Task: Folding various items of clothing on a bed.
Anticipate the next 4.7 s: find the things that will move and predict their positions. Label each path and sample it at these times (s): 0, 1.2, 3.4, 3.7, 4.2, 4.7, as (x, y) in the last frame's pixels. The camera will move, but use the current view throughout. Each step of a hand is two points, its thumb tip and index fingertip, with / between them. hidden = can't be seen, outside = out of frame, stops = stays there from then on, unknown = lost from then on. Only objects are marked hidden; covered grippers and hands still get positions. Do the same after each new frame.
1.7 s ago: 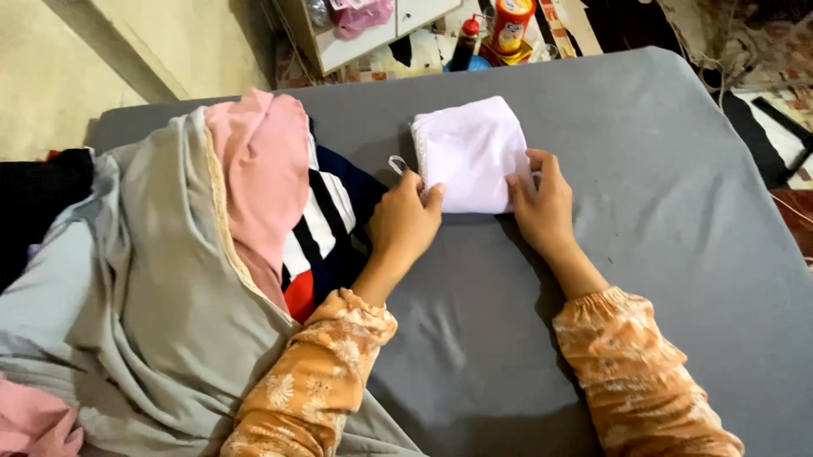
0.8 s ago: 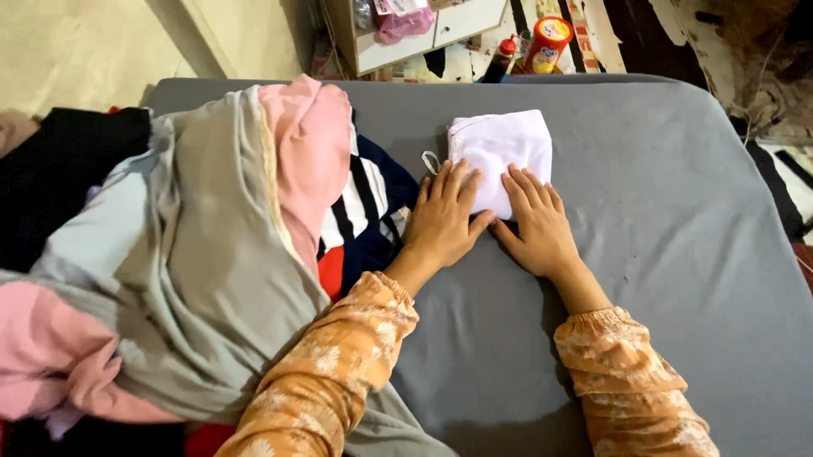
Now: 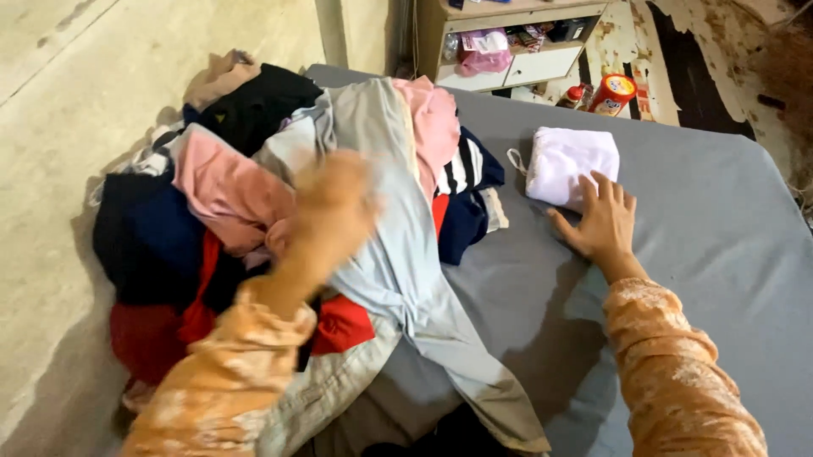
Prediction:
grey garment with cream trim: (381, 222) (372, 232) (677, 323) (529, 305) (463, 300) (538, 243)
large pink garment: (231, 197) (254, 241) (237, 130) (266, 163) (262, 178) (262, 178)
left hand: (383, 204)/(372, 173) (206, 210)/(203, 197) (297, 166)/(291, 147) (333, 141)/(317, 126) (432, 84)/(417, 95) (611, 314)/(628, 307)
right hand: (548, 214)/(581, 178) (376, 196)/(368, 194) outside (633, 401)/(631, 386) (524, 397)/(527, 381) (550, 346)/(549, 342)

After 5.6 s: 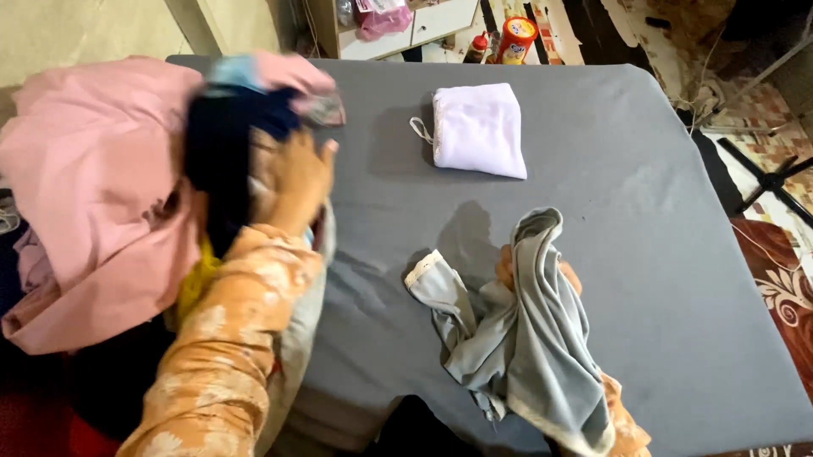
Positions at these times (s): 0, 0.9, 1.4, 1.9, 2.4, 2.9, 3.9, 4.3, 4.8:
grey garment with cream trim: (527, 330) (495, 325) (446, 277) (428, 310) (427, 268) (454, 277) (405, 258) (387, 260) (390, 260)
bunch of navy, blue, tan and yellow clothes: (248, 159) (264, 164) stops
left hand: (332, 146)/(302, 127) (455, 321)/(472, 268) (327, 220)/(332, 234) (427, 300)/(445, 190) (339, 195)/(335, 174) (383, 296)/(384, 272) (227, 160)/(206, 141) (139, 112)/(138, 105) (266, 135)/(259, 119)
right hand: (544, 247)/(535, 254) (498, 262)/(480, 272) (548, 208)/(545, 215) (462, 324)/(450, 308) (569, 238)/(551, 216) (587, 214)/(573, 211) (662, 235)/(663, 222) (763, 258)/(762, 251) (584, 171)/(592, 146)

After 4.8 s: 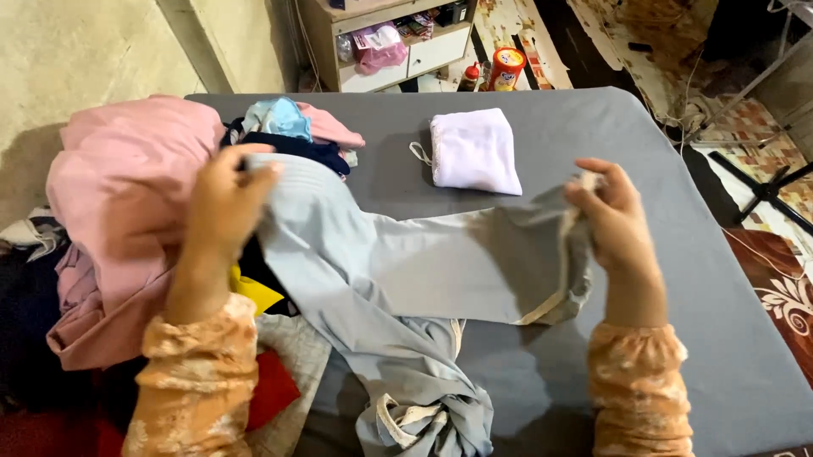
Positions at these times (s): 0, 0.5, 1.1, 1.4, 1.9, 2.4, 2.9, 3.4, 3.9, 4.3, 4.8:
grey garment with cream trim: (394, 279) (402, 340) (407, 320) (401, 306) (418, 287) (501, 377) (435, 272) (441, 265) (441, 264) (433, 259) (429, 260)
left hand: (276, 170)/(269, 155) (411, 231)/(400, 199) (372, 235)/(377, 198) (320, 212)/(317, 174) (292, 182)/(289, 158) (283, 346)/(291, 307) (382, 146)/(378, 134) (412, 203)/(398, 191) (390, 376)/(396, 351) (280, 337)/(313, 324) (274, 308)/(284, 297)
right hand: (570, 188)/(577, 164) (401, 254)/(411, 193) (431, 252)/(418, 223) (449, 233)/(448, 216) (616, 270)/(629, 276) (697, 304)/(708, 296) (550, 188)/(561, 181) (522, 247)/(541, 245) (458, 391)/(473, 389) (469, 356)/(454, 319) (493, 342)/(485, 335)

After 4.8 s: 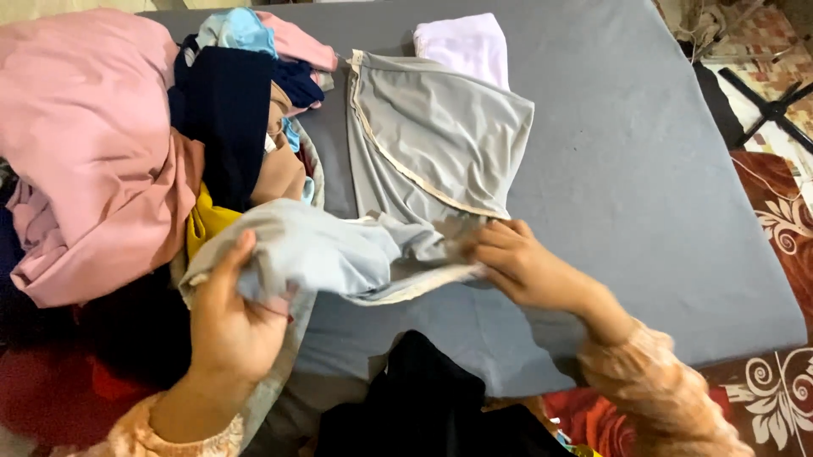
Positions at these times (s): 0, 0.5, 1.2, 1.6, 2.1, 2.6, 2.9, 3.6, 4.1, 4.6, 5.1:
grey garment with cream trim: (413, 190) (440, 177) (444, 167) (436, 207) (436, 213) (432, 223) (431, 223) (432, 237) (435, 233) stops
left hand: (243, 243)/(254, 231) (401, 81)/(400, 66) (379, 203)/(390, 198) (344, 321)/(334, 284) (324, 337)/(325, 306) (342, 327)/(346, 303) (319, 336)/(330, 316) (364, 224)/(352, 207) (372, 84)/(350, 64) (363, 74)/(353, 79) (363, 113)/(353, 109)
right hand: (481, 274)/(472, 268) (479, 318)/(480, 265) (545, 254)/(538, 256) (533, 334)/(533, 325) (581, 352)/(586, 333) (498, 326)/(517, 317) (562, 348)/(577, 343) (501, 217)/(529, 203) (510, 134)/(520, 133) (540, 125)/(539, 103) (424, 213)/(446, 185)

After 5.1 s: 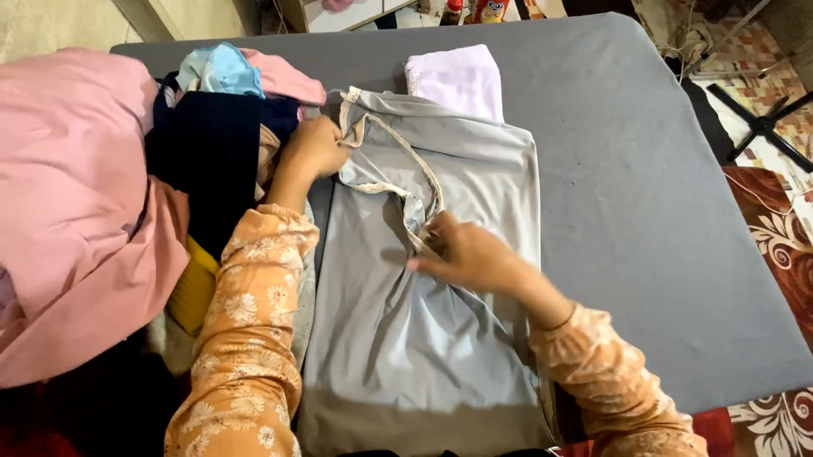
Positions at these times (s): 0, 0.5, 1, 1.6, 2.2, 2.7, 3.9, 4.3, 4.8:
grey garment with cream trim: (426, 273) (423, 276) (419, 278) (419, 276) (419, 287) (428, 290) (426, 359) (428, 269) (429, 272)
left hand: (348, 151)/(338, 145) (357, 110)/(346, 91) (335, 116)/(327, 111) (358, 121)/(345, 102) (404, 178)/(380, 127) outside/(354, 430) outside (339, 195)/(339, 187) (342, 193)/(337, 177)
right hand: (410, 261)/(432, 229) (471, 249)/(482, 216) (447, 278)/(454, 234) (478, 323)/(484, 277) (494, 349)/(501, 312) outside/(497, 433) outside (524, 215)/(520, 217) (519, 211)/(529, 203)

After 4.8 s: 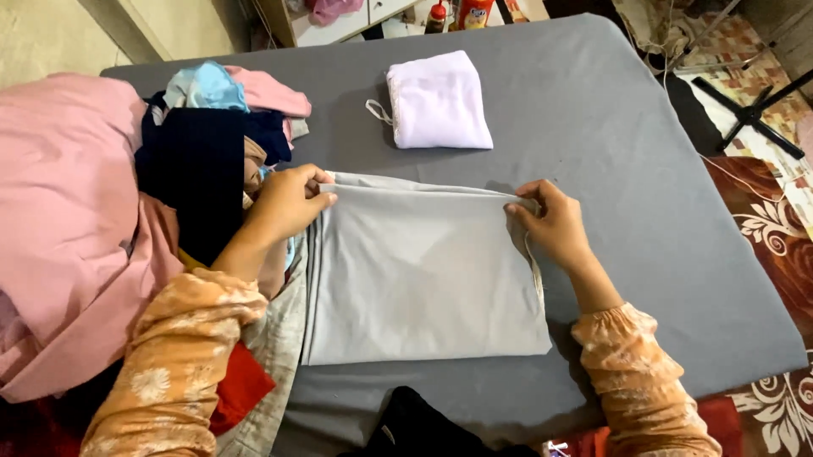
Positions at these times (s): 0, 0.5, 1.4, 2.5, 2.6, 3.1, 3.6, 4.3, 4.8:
grey garment with cream trim: (426, 273) (426, 273) (426, 329) (453, 285) (476, 252) (435, 316) (398, 285) (393, 280) (391, 276)
left hand: (335, 200)/(329, 185) (350, 209)/(327, 162) (304, 381)/(316, 367) (336, 281)/(346, 263) (324, 248)/(330, 233) (320, 294)/(332, 291) (387, 297)/(409, 276) (372, 294)/(368, 249) (353, 277)/(337, 244)
right hand: (511, 207)/(520, 198) (502, 218)/(515, 188) (555, 368)/(544, 351) (572, 288)/(578, 279) (596, 278)/(619, 274) (551, 391)/(518, 355) (456, 287)/(428, 262) (437, 274)/(445, 247) (434, 259)/(446, 247)

